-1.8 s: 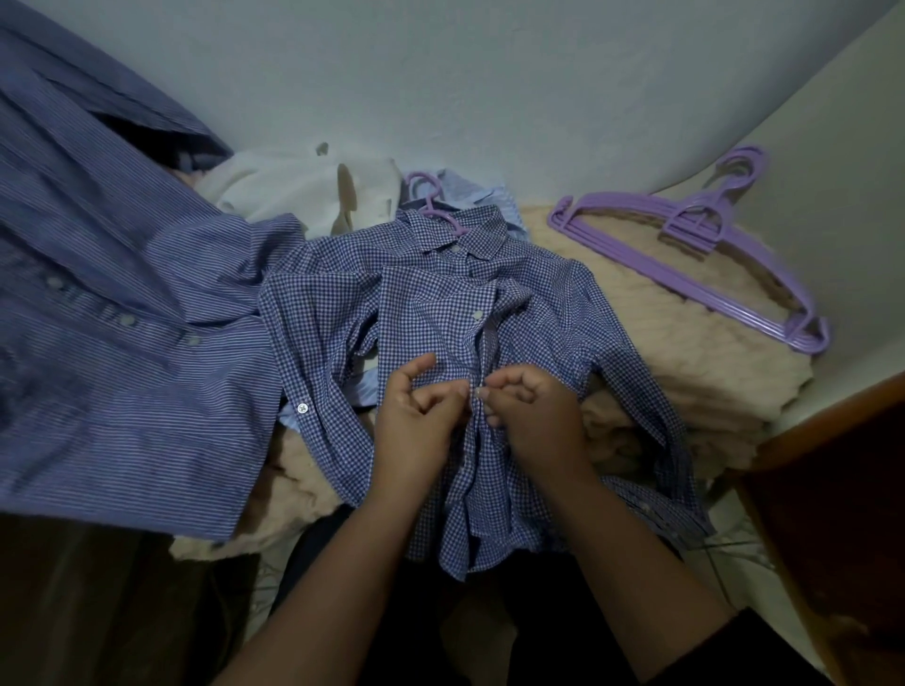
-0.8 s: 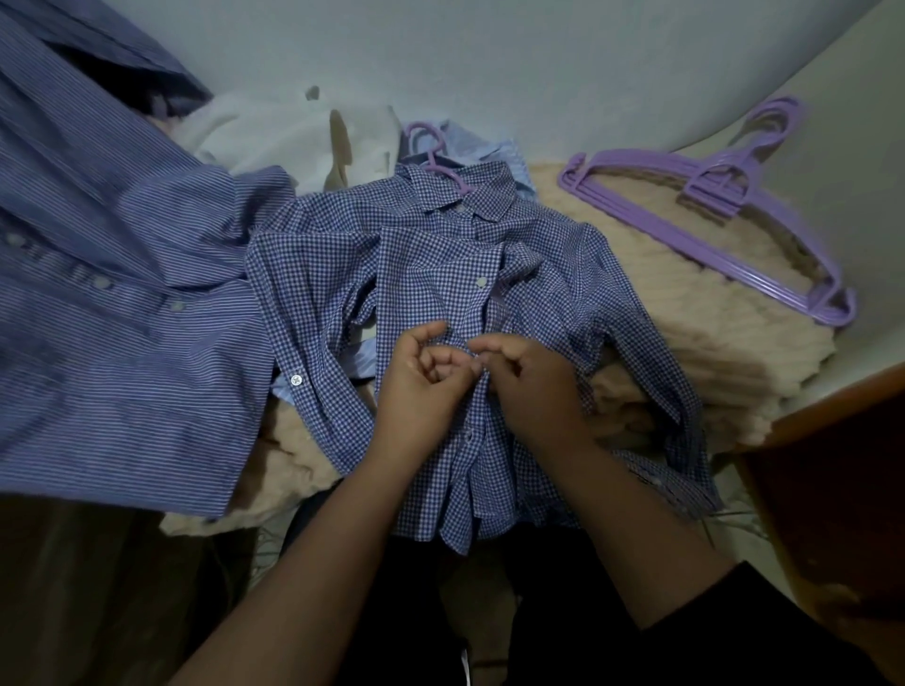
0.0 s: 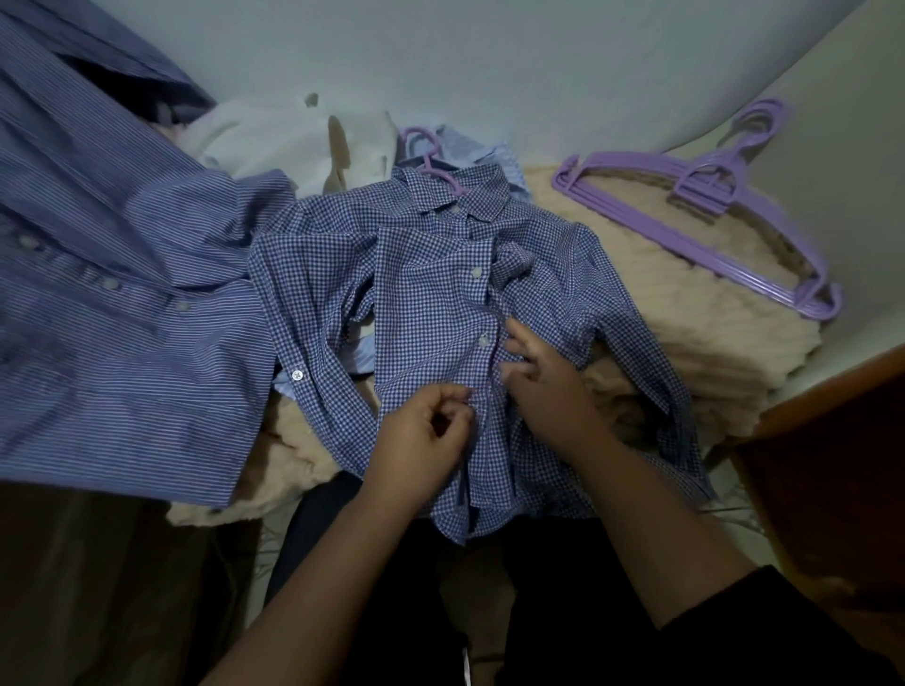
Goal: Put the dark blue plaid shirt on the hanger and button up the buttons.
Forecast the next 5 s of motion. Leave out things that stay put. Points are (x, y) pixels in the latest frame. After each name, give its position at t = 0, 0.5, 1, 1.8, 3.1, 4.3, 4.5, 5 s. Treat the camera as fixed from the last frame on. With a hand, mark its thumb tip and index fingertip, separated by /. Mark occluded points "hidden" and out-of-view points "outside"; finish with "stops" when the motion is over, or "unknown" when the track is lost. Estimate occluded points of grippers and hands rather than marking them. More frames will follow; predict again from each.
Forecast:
dark blue plaid shirt: (467, 328) (469, 337) (466, 341) (467, 340) (464, 333) (451, 312) (454, 310) (464, 341)
purple plastic hanger: (438, 173) (438, 173) (438, 173) (438, 173) (438, 173) (446, 179) (455, 161) (486, 218)
left hand: (469, 405)/(471, 387) (477, 429)/(458, 380) (442, 415)/(428, 380) (464, 407)/(437, 367) (467, 386)/(450, 356) (405, 199)/(416, 165) (414, 183)/(437, 158) (412, 185)/(413, 156)
right hand: (507, 360)/(508, 310) (509, 401)/(515, 365) (494, 397)/(486, 380) (477, 403)/(494, 381) (491, 389)/(491, 377) (503, 200)/(505, 160) (521, 203)/(515, 147) (551, 211)/(537, 174)

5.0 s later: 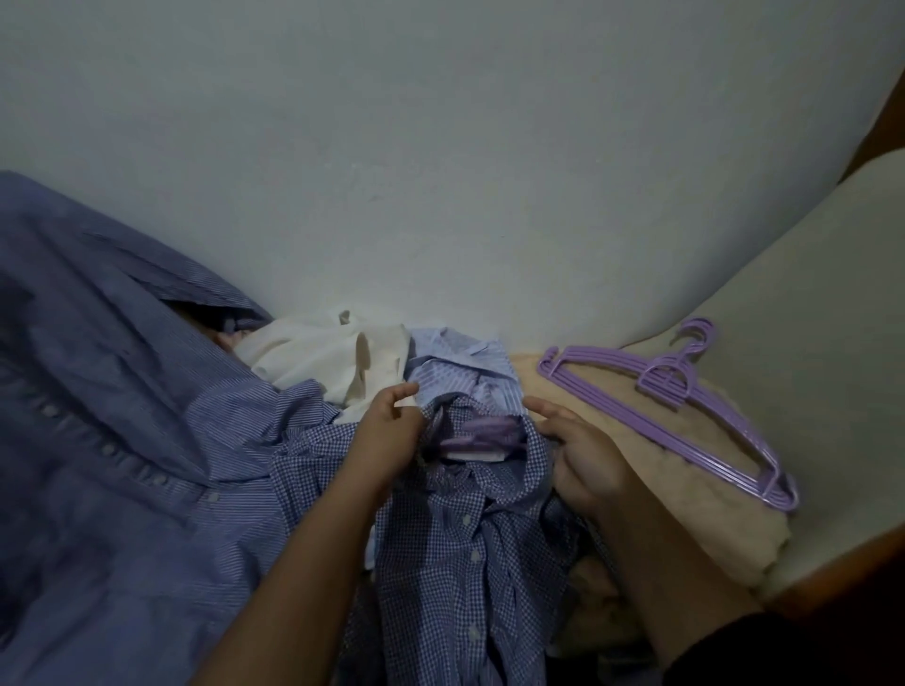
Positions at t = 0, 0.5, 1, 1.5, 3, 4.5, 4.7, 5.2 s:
dark blue plaid shirt: (460, 545) (460, 570) (458, 581) (456, 500) (451, 499) (463, 492) stops
purple plastic hanger: (478, 436) (472, 496) (477, 507) (452, 387) stops
left hand: (420, 410)/(422, 387) (413, 433)/(424, 426) (407, 454)/(417, 442) (417, 385)/(403, 362) (404, 409)/(421, 396) (456, 398)/(439, 378) (458, 397)/(439, 376) (453, 410)/(447, 388)
right hand: (530, 426)/(517, 400) (547, 450)/(537, 423) (540, 478)/(535, 458) (504, 385)/(505, 367) (453, 414)/(451, 402) (464, 392)/(460, 389) (465, 392)/(461, 389) (469, 407)/(461, 405)

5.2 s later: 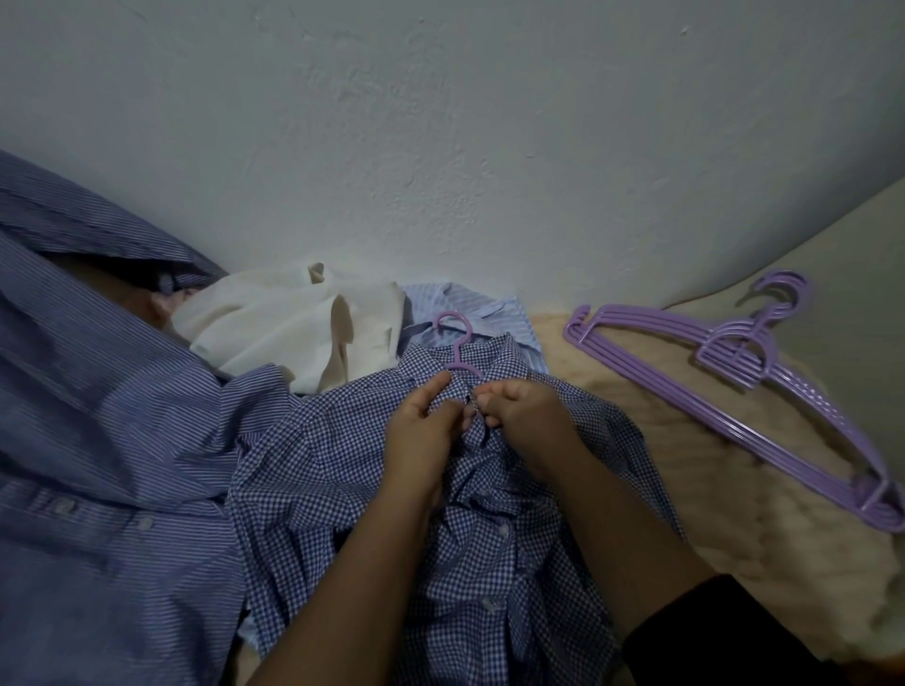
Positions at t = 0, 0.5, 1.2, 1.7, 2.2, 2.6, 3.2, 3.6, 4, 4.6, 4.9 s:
dark blue plaid shirt: (474, 516) (474, 518) (472, 521) (459, 509) (448, 476) (448, 473) (546, 566) hidden hidden hidden hidden
purple plastic hanger: (460, 365) (460, 365) (460, 365) (458, 365) (455, 365) (458, 336) (579, 118) hidden hidden hidden hidden
left hand: (462, 402)/(452, 370) (452, 392)/(451, 375) (457, 405)/(447, 377) (399, 350)/(404, 354) (426, 349)/(412, 329) (412, 311)/(392, 275) outside unknown
right hand: (482, 397)/(471, 394) (476, 402)/(468, 392) (476, 409)/(477, 382) (500, 355)/(490, 340) (467, 357)/(460, 357) (471, 326)/(469, 317) outside/(608, 21) unknown

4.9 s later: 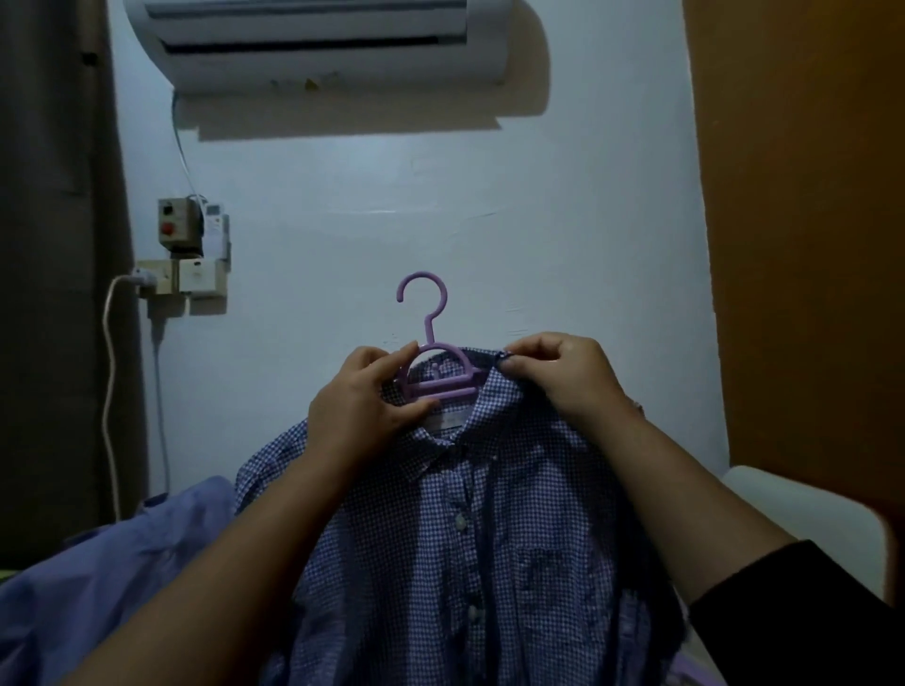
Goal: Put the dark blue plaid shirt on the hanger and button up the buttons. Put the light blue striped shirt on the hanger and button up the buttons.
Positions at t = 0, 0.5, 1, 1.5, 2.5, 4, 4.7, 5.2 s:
dark blue plaid shirt: (460, 537) (405, 535) (392, 514) (428, 532) (407, 552) outside stops
purple plastic hanger: (438, 378) (390, 370) (366, 345) (419, 368) (385, 370) hidden hidden hidden
light blue striped shirt: (471, 607) (471, 607) (471, 607) (471, 607) (471, 607) (471, 607) (471, 607) outside
left hand: (435, 400)/(415, 339) (388, 391)/(365, 327) (360, 366)/(336, 305) (418, 387)/(396, 325) (296, 459)/(289, 385) (306, 595)/(299, 570) (433, 660)/(424, 627) (437, 670)/(426, 635)
right hand: (503, 360)/(503, 351) (514, 342)/(512, 343) (544, 347)/(538, 346) (416, 381)/(429, 311) (382, 381)/(397, 328) (321, 588)/(335, 569) (451, 663)/(465, 647) (491, 664)/(492, 656)

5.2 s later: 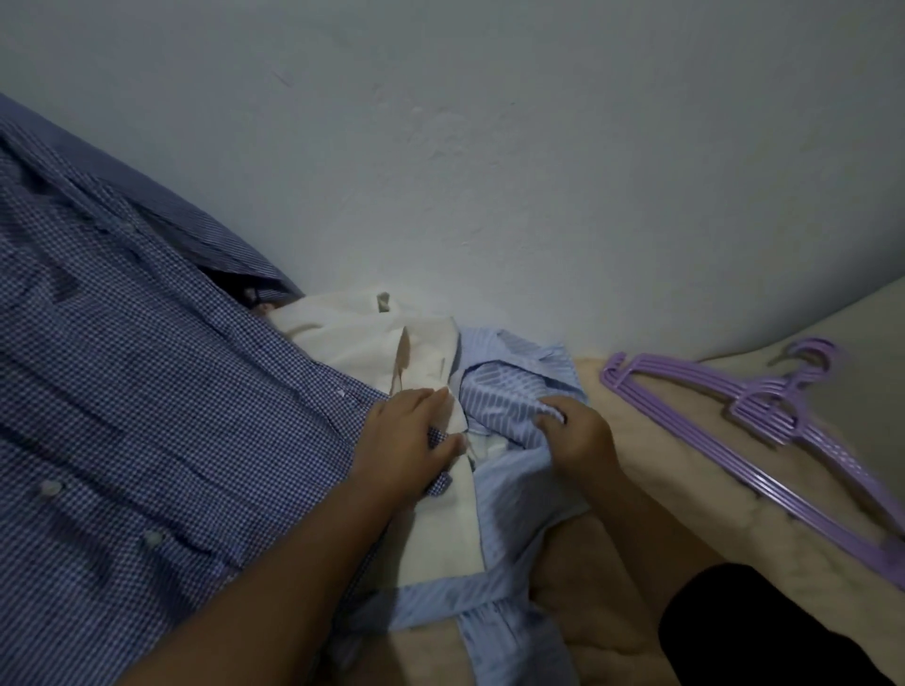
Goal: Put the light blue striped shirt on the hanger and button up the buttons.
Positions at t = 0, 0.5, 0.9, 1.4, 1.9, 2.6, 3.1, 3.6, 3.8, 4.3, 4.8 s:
light blue striped shirt: (516, 467) (617, 553) (646, 550) (619, 527) (565, 512) outside hidden hidden hidden hidden hidden
left hand: (464, 429)/(447, 380) (530, 478)/(514, 412) (571, 465)/(541, 404) (514, 459)/(524, 463) (493, 457)/(507, 455) (489, 394)/(493, 319) unknown
right hand: (539, 416)/(539, 403) (667, 497)/(670, 508) (627, 480)/(636, 448) (621, 458)/(619, 466) (542, 500)/(567, 505) (576, 402)/(540, 392) outside/(675, 32) unknown

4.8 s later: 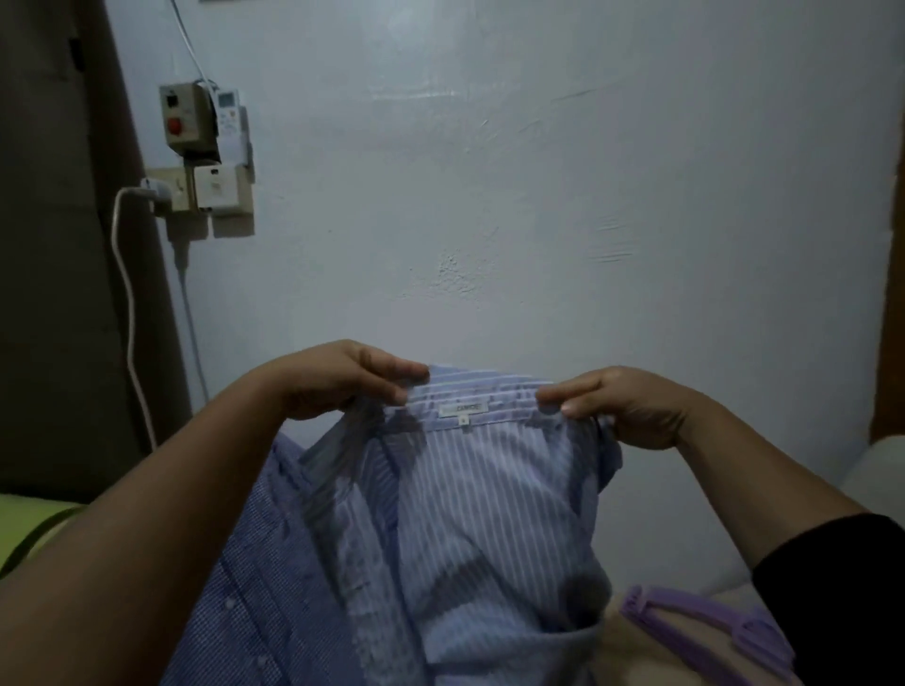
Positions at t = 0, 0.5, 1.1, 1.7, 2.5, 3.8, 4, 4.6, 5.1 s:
light blue striped shirt: (474, 530) (682, 593) outside (722, 613) outside outside outside outside outside
purple plastic hanger: (735, 636) (735, 636) (735, 636) (735, 636) (735, 636) (735, 636) (760, 631) (677, 641) (675, 676)
left hand: (398, 404)/(431, 385) (514, 436)/(548, 435) (538, 308)/(602, 244) (533, 400)/(556, 366) (517, 595)/(517, 582) outside outside (551, 680)/(527, 653) (546, 654)/(525, 614)
right hand: (560, 420)/(539, 408) (727, 387)/(709, 385) outside (782, 391)/(755, 373) (637, 652)/(635, 612) outside outside outside/(738, 665) outside/(732, 666)

